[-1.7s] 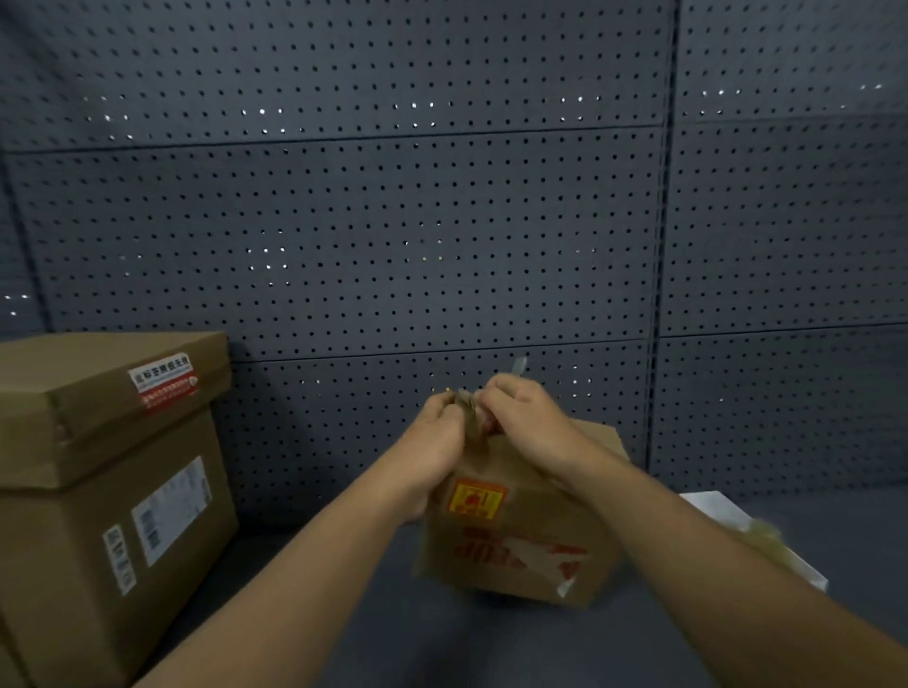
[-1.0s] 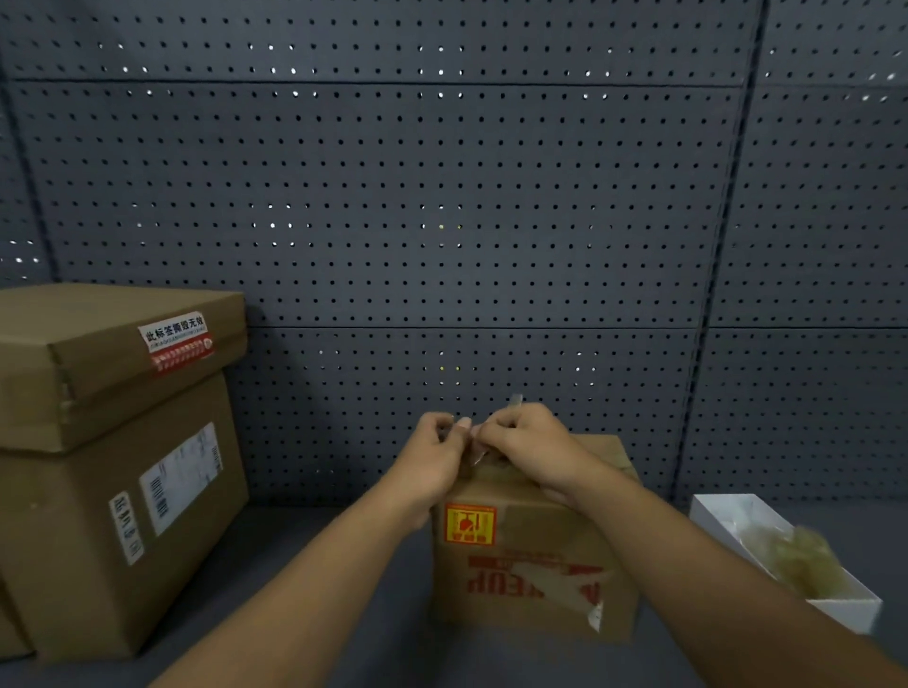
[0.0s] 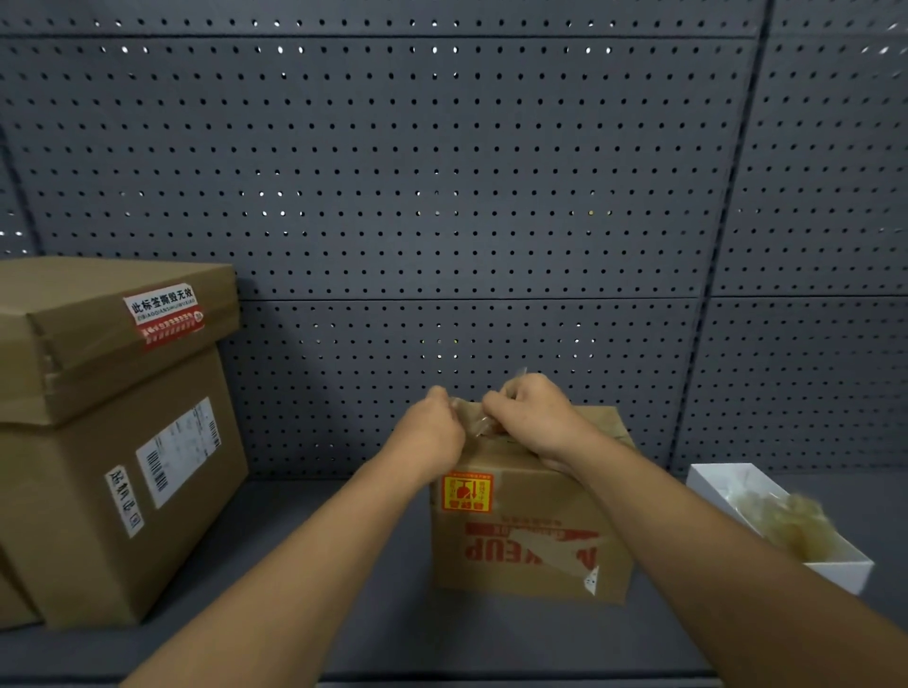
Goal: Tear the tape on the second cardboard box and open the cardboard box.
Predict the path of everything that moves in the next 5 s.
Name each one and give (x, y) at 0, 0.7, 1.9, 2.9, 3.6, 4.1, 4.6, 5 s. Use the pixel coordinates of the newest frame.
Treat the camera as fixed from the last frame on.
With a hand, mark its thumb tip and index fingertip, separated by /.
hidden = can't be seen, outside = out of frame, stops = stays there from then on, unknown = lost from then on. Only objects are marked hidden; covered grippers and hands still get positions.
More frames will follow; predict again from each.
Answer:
crumpled strip of packing tape: (478, 417) (503, 415) (591, 404) (614, 421) (605, 442) (647, 450) (657, 475) (664, 475)
left hand: (447, 406)/(448, 417) (450, 413)/(468, 396) (470, 420)/(505, 397) (553, 429)/(542, 402) (551, 431)/(539, 404) (556, 435)/(549, 406) (541, 436)/(538, 408) (556, 436)/(548, 408)
right hand: (487, 402)/(493, 428) (505, 390)/(505, 415) (601, 339)/(595, 360) (614, 368)/(616, 367) (601, 441)/(633, 437) (612, 430)/(611, 462) (630, 447)/(631, 459) (635, 432)/(625, 456)

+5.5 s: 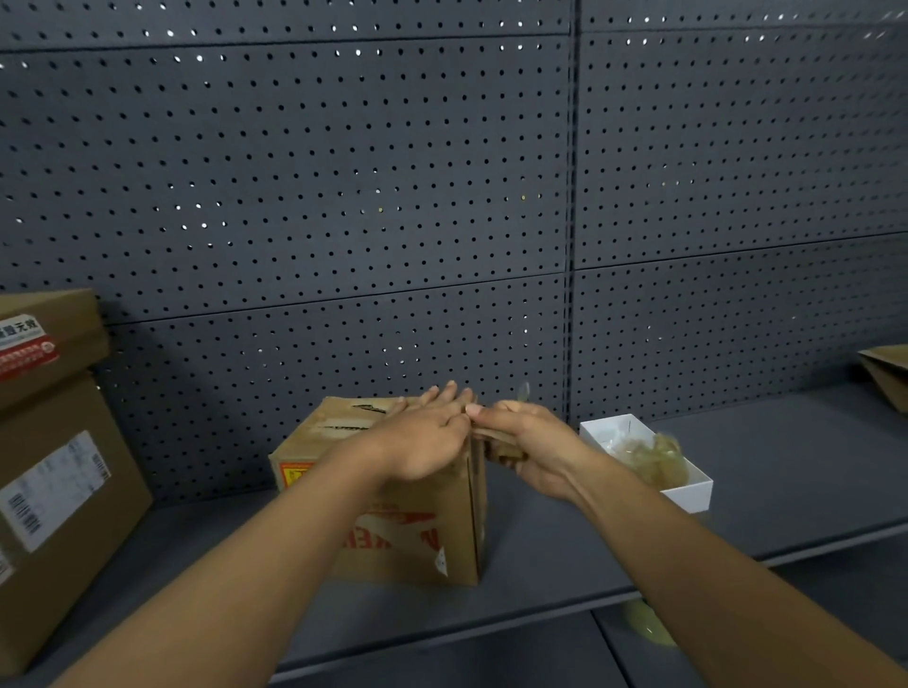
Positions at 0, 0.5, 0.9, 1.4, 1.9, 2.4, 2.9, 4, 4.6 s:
small cardboard box with red print: (386, 491) (385, 489) (384, 488) (381, 485) (385, 458) (363, 478) stops
crumpled strip of packing tape: (502, 443) (523, 468) (523, 468) (516, 467) (492, 370) (474, 371) (423, 368) hidden hidden
left hand: (466, 408)/(470, 384) (467, 406)/(470, 385) (494, 439)/(472, 397) (474, 432)/(450, 390) (326, 357)/(347, 376) (309, 388)/(347, 379) (373, 384)/(381, 363) (375, 385)/(389, 364) (378, 386)/(389, 363)
right hand: (467, 414)/(498, 426) (512, 462)/(542, 461) (511, 453)/(485, 431) (491, 439)/(512, 443) (481, 337)/(467, 335) (432, 354)/(440, 356) (407, 379)/(409, 374) (397, 379)/(407, 379) (385, 391)/(394, 389)

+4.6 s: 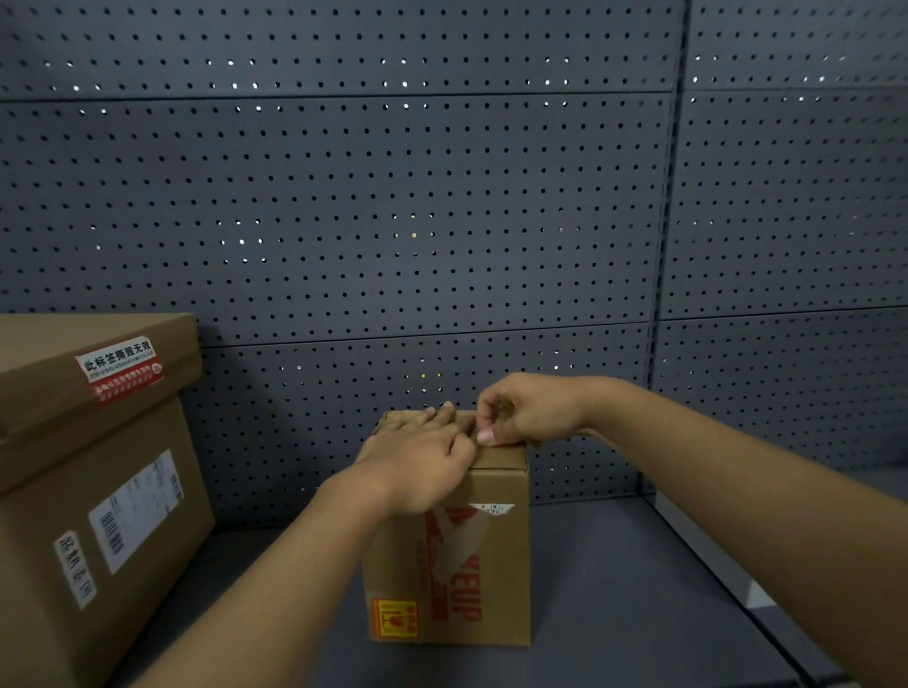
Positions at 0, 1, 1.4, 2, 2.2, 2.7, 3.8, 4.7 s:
small cardboard box with red print: (448, 531) (447, 532) (446, 530) (449, 527) (450, 527) (546, 511) (520, 549) (524, 546)
crumpled strip of packing tape: hidden (528, 427) (550, 458) (553, 487) (547, 497) (557, 417) (476, 462) (488, 448)
left hand: (469, 431)/(474, 406) (467, 431)/(472, 407) (463, 428)/(472, 407) (468, 426)/(481, 410) (467, 427)/(480, 405) (552, 373)/(526, 351) (429, 447)/(428, 447) (469, 448)/(459, 433)
right hand: (476, 438)/(483, 436) (486, 425)/(520, 410) (506, 427)/(533, 443) (530, 439)/(553, 474) (530, 436)/(519, 467) (525, 365)/(552, 402) (456, 440)/(462, 443) (467, 421)/(480, 431)

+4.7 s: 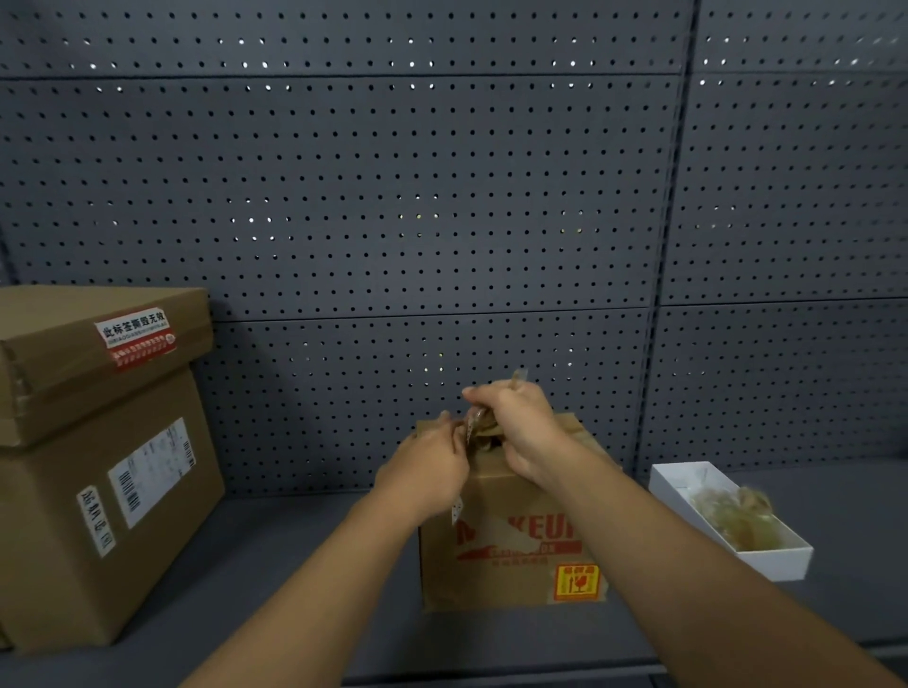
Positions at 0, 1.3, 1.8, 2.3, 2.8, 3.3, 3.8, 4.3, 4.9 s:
small cardboard box with red print: (515, 516) (523, 519) (523, 519) (528, 519) (525, 519) (527, 522) (563, 501) (508, 513) (492, 514)
crumpled strip of packing tape: (484, 423) (543, 410) (596, 397) (584, 386) (592, 414) (641, 467) (561, 374) (481, 373) (463, 387)
left hand: (465, 422)/(457, 409) (496, 434)/(490, 411) (501, 441)/(503, 431) (548, 437)/(536, 412) (544, 435)/(533, 411) (598, 478)/(551, 420) (533, 442)/(515, 394) (465, 388)/(483, 388) (427, 409)/(420, 390)
right hand: (464, 397)/(476, 407) (529, 399)/(552, 384) (553, 360)/(589, 371) (569, 407)/(564, 402) (578, 433)/(610, 431) (591, 444)/(591, 450) (508, 349)/(526, 364) (443, 379)/(465, 379) (431, 377)/(451, 371)

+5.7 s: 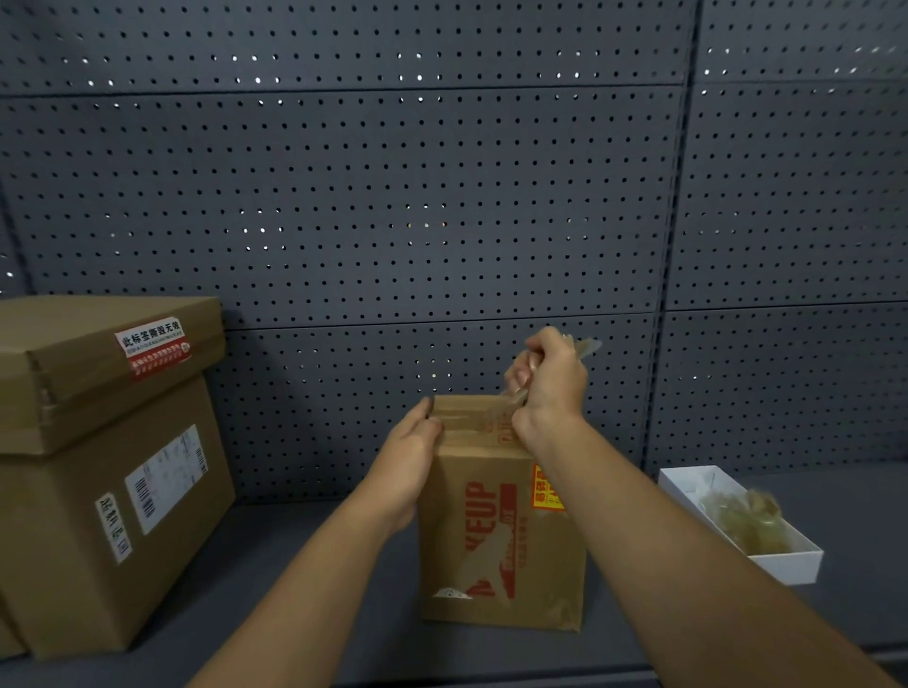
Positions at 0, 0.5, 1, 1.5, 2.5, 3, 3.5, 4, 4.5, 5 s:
small cardboard box with red print: (502, 515) (504, 516) (513, 512) (509, 513) (511, 511) (508, 515) (505, 516) (506, 512) (521, 515) (507, 462)
crumpled strip of packing tape: (536, 374) (513, 369) (502, 350) (607, 356) (724, 500) (731, 494) (735, 487) (740, 479) stops
left hand: (436, 416)/(430, 395) (445, 406)/(430, 383) (481, 403)/(494, 405) (553, 415)/(547, 417) (575, 408)/(556, 412) (536, 420)/(528, 413) (514, 408)/(483, 407) (459, 414)/(435, 433) (511, 491)/(447, 443) (537, 482)/(464, 424)
right hand: (522, 349)/(545, 367) (518, 304)/(501, 327) (507, 354)/(507, 345) (604, 353)/(619, 352) (736, 486)/(724, 487) (735, 464)/(739, 488) (629, 407)/(652, 432) (555, 408)/(579, 422) (523, 400)/(559, 395) (569, 457)/(569, 398)

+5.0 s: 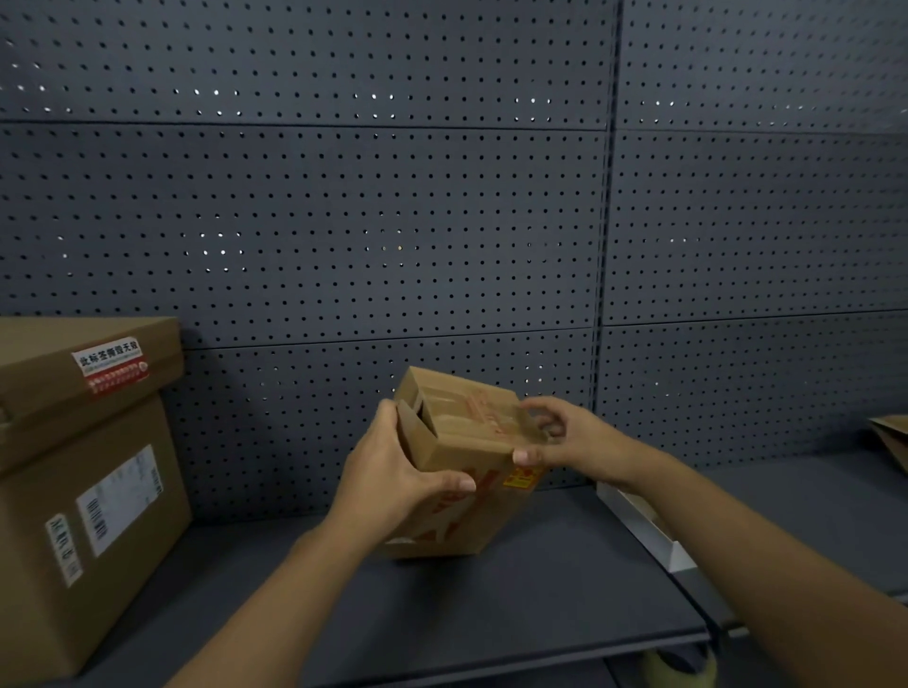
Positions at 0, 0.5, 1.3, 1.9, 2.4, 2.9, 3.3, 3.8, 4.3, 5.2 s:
small cardboard box with red print: (457, 465) (461, 463) (476, 430) (511, 459) (510, 512) (503, 519) (498, 524) (487, 516) (481, 525) (486, 524)
left hand: (481, 482)/(417, 432) (474, 378)/(437, 444) (479, 462)/(431, 382) (459, 485)/(438, 425) (451, 547)/(453, 492) (449, 565)/(462, 554) (417, 584)/(423, 532) (438, 495)/(419, 500) (423, 489)/(394, 469) (430, 490)/(410, 463)
right hand: (511, 459)/(514, 407) (545, 475)/(547, 452) (550, 405)/(534, 429) (569, 436)/(558, 431) (569, 494)/(600, 464) (553, 487)/(589, 440) (566, 445)/(581, 496) (549, 478)/(555, 471) (577, 436)/(542, 457) (614, 446)/(597, 459)

